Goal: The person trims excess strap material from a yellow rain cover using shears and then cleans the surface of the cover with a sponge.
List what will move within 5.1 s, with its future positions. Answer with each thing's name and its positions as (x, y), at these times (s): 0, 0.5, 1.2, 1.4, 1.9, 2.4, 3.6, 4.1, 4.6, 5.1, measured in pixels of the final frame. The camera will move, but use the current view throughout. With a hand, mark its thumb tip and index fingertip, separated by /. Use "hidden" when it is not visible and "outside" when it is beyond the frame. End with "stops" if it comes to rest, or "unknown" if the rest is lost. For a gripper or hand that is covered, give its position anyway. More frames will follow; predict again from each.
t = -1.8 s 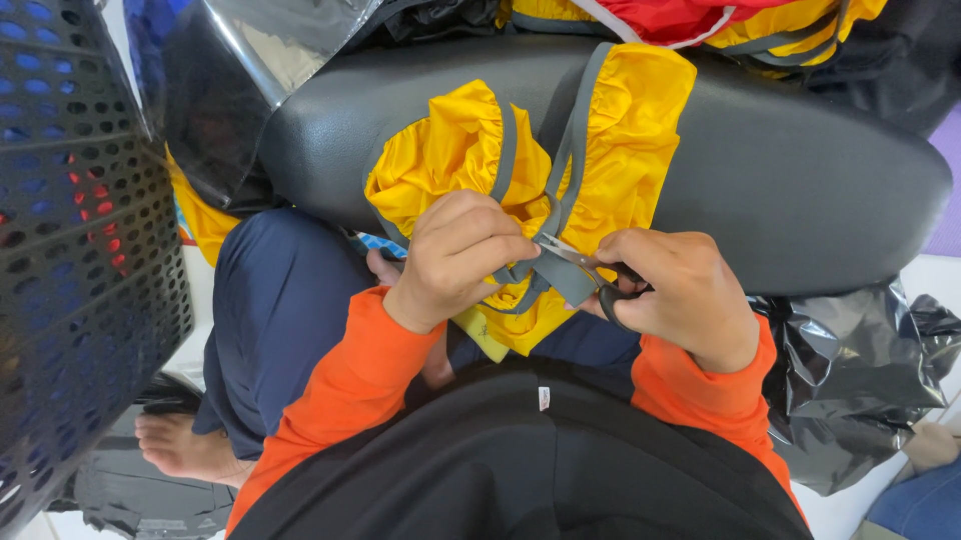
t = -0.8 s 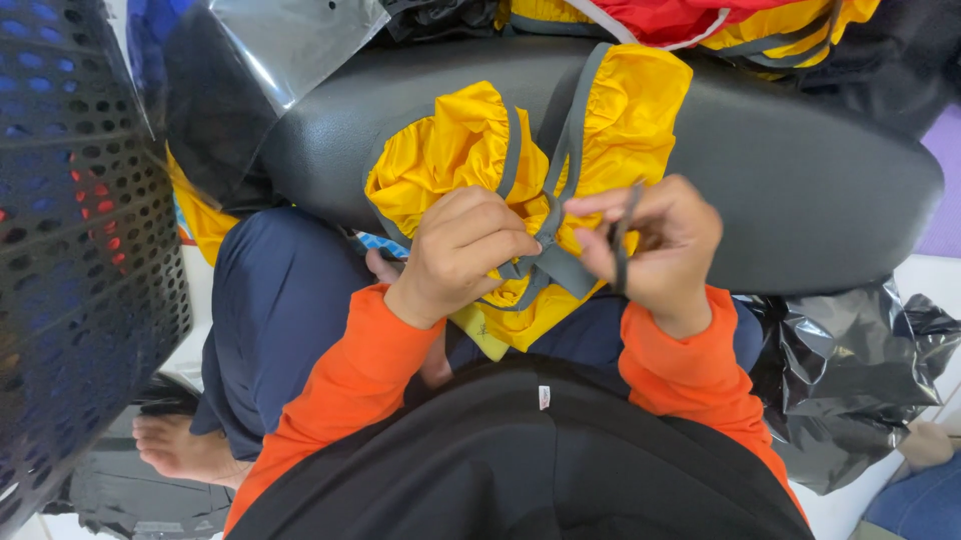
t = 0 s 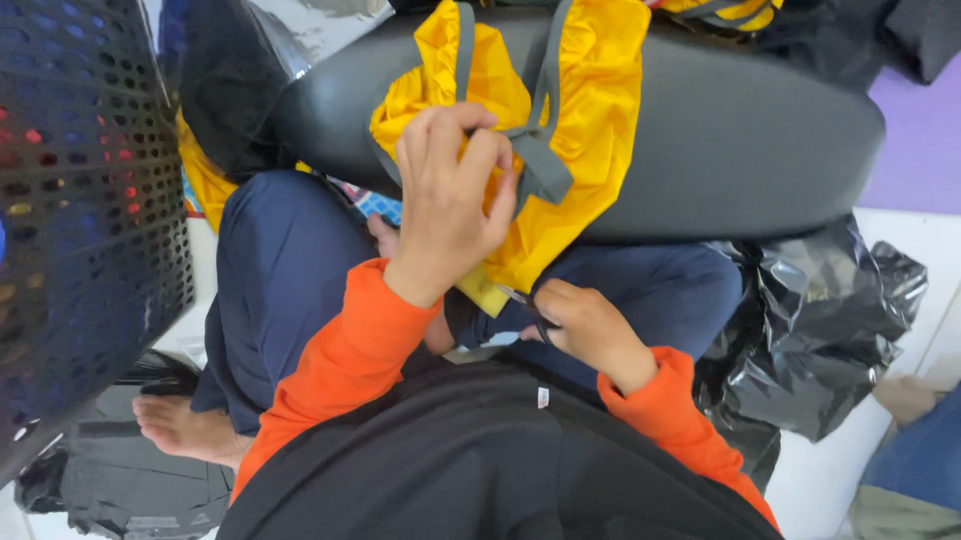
yellow rain cover with gray straps: (533, 143) (538, 231) (531, 423) (534, 411) (506, 367) (492, 234) (468, 186) (472, 181) (485, 172) (509, 131)
clear plastic bag: (285, 33) (285, 33) (285, 33) (285, 33) (285, 33) (285, 33) (248, 2) outside outside outside
left hand: (499, 163)/(495, 163) (556, 288)/(557, 275) (644, 443)/(537, 373) (512, 430)/(466, 364) (483, 359)/(480, 343) (364, 122)/(356, 116) (277, 46)/(225, 40) outside (260, 85)/(261, 79) (266, 41)/(270, 47)
right hand: (521, 337)/(546, 319) (492, 308)/(508, 308) (726, 417)/(604, 333) (773, 365)/(754, 376) (700, 387)/(620, 346) (583, 122)/(558, 122) (643, 112)/(625, 84) (654, 101)/(638, 92) (731, 57)/(710, 58) (790, 43)/(788, 1)

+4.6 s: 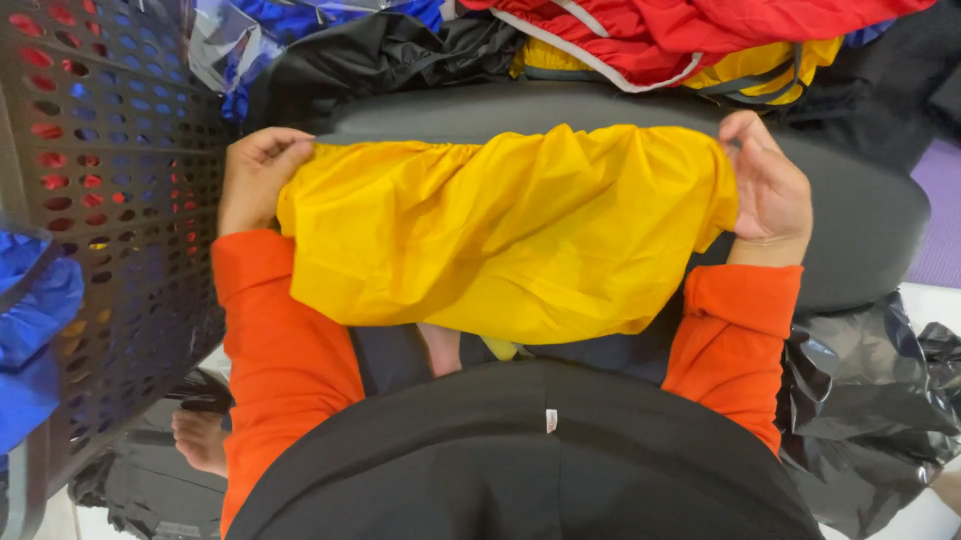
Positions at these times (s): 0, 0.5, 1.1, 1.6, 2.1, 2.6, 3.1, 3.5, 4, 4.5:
yellow rain cover with gray straps: (503, 233) (531, 193) (533, 187) (553, 181) (573, 219) (578, 220) (588, 208) (584, 194) (577, 216) (586, 202)
black motorcycle seat: (631, 120) (631, 120) (631, 120) (631, 120) (631, 120) (631, 120) (631, 120) (631, 120) (764, 305) (758, 310)
left hand: (310, 145)/(312, 141) (320, 104)/(324, 109) (486, 195)/(486, 184) (756, 139)/(786, 122) (619, 139)/(687, 110) (638, 130)/(684, 107) (668, 128)/(678, 113) (690, 105)/(638, 86) (687, 88)/(637, 102) (717, 71)/(662, 98)
right hand: (748, 140)/(728, 140) (814, 127)/(811, 88) (832, 129)/(793, 117) (829, 219)/(848, 182) (762, 321)/(773, 348) (841, 304)/(826, 314) (940, 241)/(908, 252) (899, 223)/(860, 231) (900, 183)/(866, 180) (883, 208)/(863, 206)

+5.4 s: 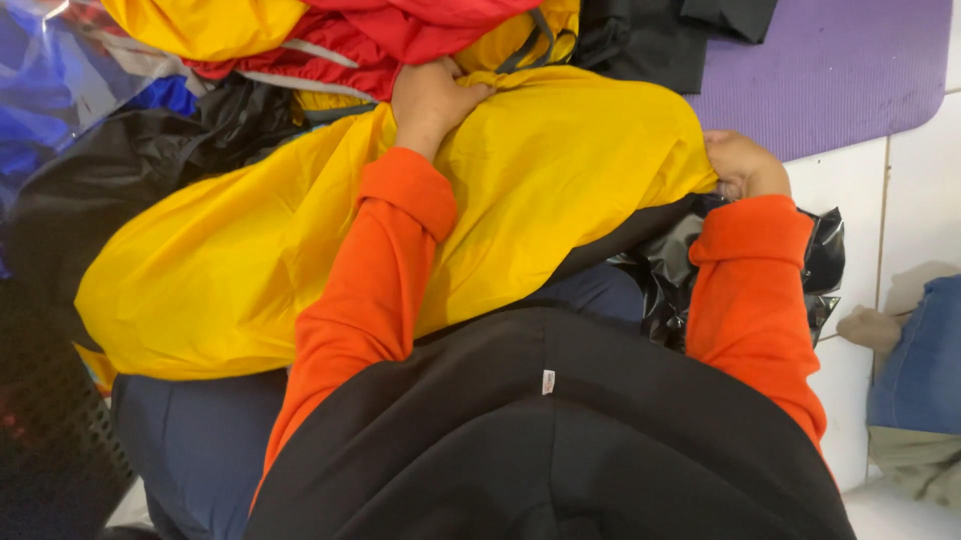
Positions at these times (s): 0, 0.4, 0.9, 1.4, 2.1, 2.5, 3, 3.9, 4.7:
yellow rain cover with gray straps: (435, 210) (426, 206) (411, 209) stops
yellow sponge: (404, 372) (404, 372) (404, 372) (404, 372) (410, 372) (426, 415) (401, 248) (413, 334) (419, 274)
black motorcycle seat: (623, 240) (618, 269) (596, 282) (535, 331) stops
left hand: (495, 88)/(462, 89) (415, 189)/(426, 165) (438, 295)/(428, 284) (455, 315)/(436, 272) (426, 291)/(425, 264) (429, 305)/(434, 281) (425, 316)/(363, 254) (331, 368)/(337, 289) (144, 390)/(208, 335)
right hand: (675, 161)/(668, 155) (727, 172)/(707, 181) (704, 221)/(701, 218) (607, 232)/(603, 242) (433, 383)/(423, 369) (452, 371)/(459, 377) (403, 279)/(391, 256) (467, 315)/(425, 288) (461, 270)/(464, 235)

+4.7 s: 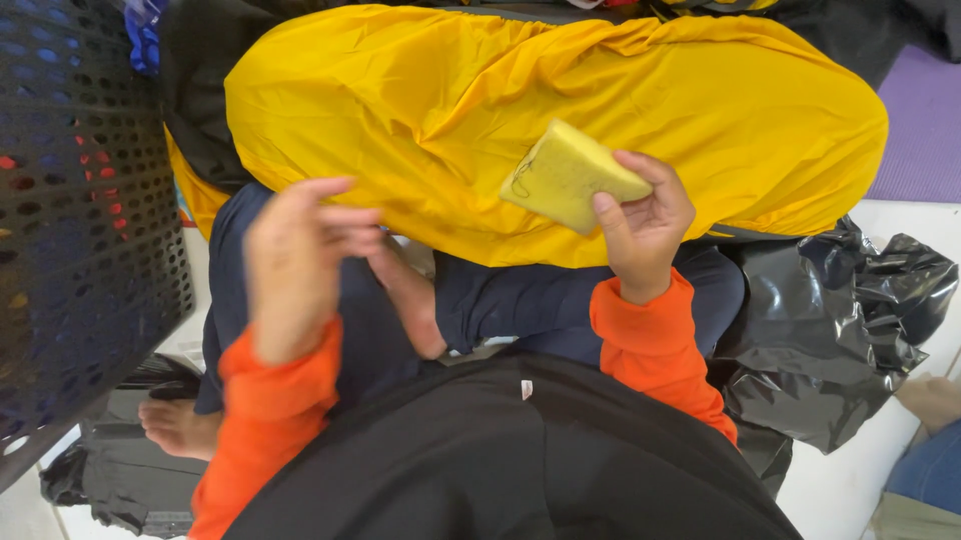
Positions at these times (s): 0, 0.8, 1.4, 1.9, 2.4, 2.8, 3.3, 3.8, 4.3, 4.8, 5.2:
yellow sponge: (571, 179) (553, 199) (549, 148) (517, 131) (410, 127) (523, 150) (492, 211) (599, 148) (852, 69) (696, 5) (840, 84)
left hand: (286, 203)/(340, 178) (470, 205)/(475, 201) (406, 158)/(384, 99) (262, 106)/(250, 64) (262, 107)/(254, 67) (364, 148)/(360, 114) (468, 199)/(434, 106) (517, 236)/(508, 153) (535, 273)/(564, 215) (535, 269)/(540, 262) (527, 257)/(531, 253)
right hand: (609, 189)/(626, 153) (586, 205)/(594, 171) (558, 181)/(559, 160) (536, 173)/(542, 109) (440, 153)/(427, 104) (549, 160)/(544, 120) (505, 227)/(487, 189) (576, 156)/(599, 129) (833, 59)/(875, 60) (672, 7)/(714, 4) (827, 81)/(869, 77)

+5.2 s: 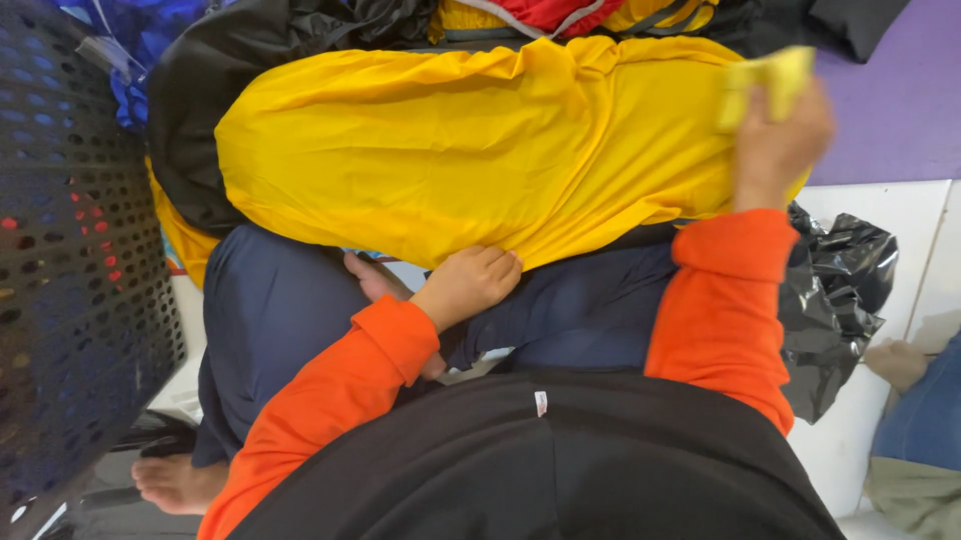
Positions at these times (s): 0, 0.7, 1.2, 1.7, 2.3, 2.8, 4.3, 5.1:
yellow rain cover with gray straps: (503, 147) (506, 148) (502, 147) (505, 143) (503, 139) (508, 139) (506, 145) (525, 137)
yellow sponge: (766, 87) (878, 170) (762, 89) (573, 60) (413, 221) (320, 174) (649, 182) (470, 276)
left hand: (513, 268)/(517, 263) (515, 267)/(527, 258) (500, 265)/(505, 255) (460, 253)/(472, 224) (473, 270)/(478, 228) (485, 267)/(492, 225) (327, 125)/(318, 135) (231, 169)/(244, 177)
right hand: (755, 86)/(789, 80) (866, 167)/(934, 175) (751, 85)/(780, 96) (561, 58)/(586, 44) (406, 226)/(407, 210) (304, 180)/(314, 154) (640, 181)/(673, 178) (473, 278)/(466, 262)

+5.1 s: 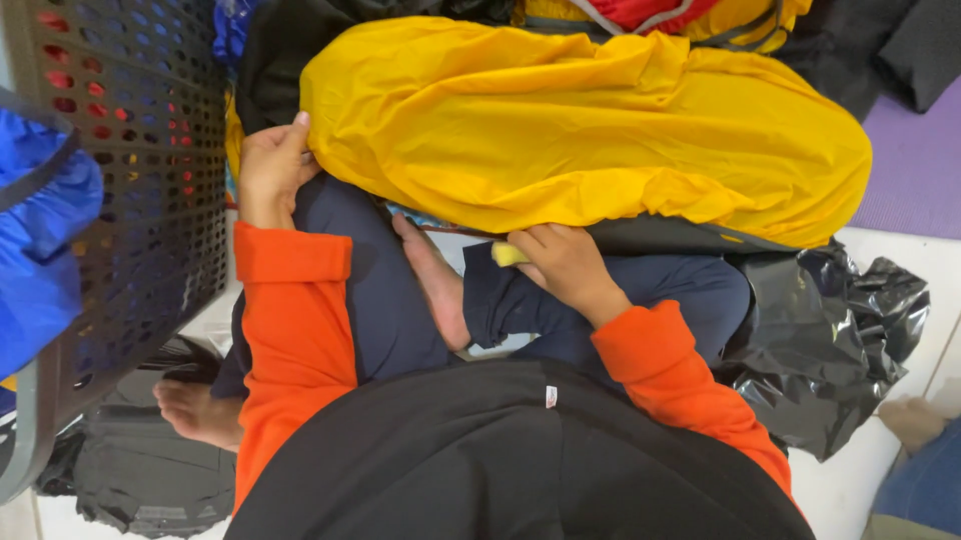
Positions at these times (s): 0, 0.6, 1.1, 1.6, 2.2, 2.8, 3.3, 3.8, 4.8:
yellow rain cover with gray straps: (583, 132) (563, 128) (564, 120) (573, 128) (558, 125) (555, 126) (541, 123) (548, 119) (643, 114)
yellow sponge: (509, 253) hidden hidden (484, 246) stops
left hand: (304, 113)/(311, 125) (282, 106)/(287, 113) (311, 148)/(284, 151) (401, 180)/(337, 135) (322, 153)/(293, 123) (313, 123)/(319, 114) (307, 145)/(312, 101) (327, 129)/(330, 128) (415, 29)/(446, 41)
right hand: (512, 256)/(509, 238) (386, 188)/(358, 146) (331, 124)/(343, 127) (347, 115)/(330, 106) (380, 195)/(311, 151) (335, 153)/(332, 152) (305, 135)/(306, 125) (322, 121)/(306, 86) outside

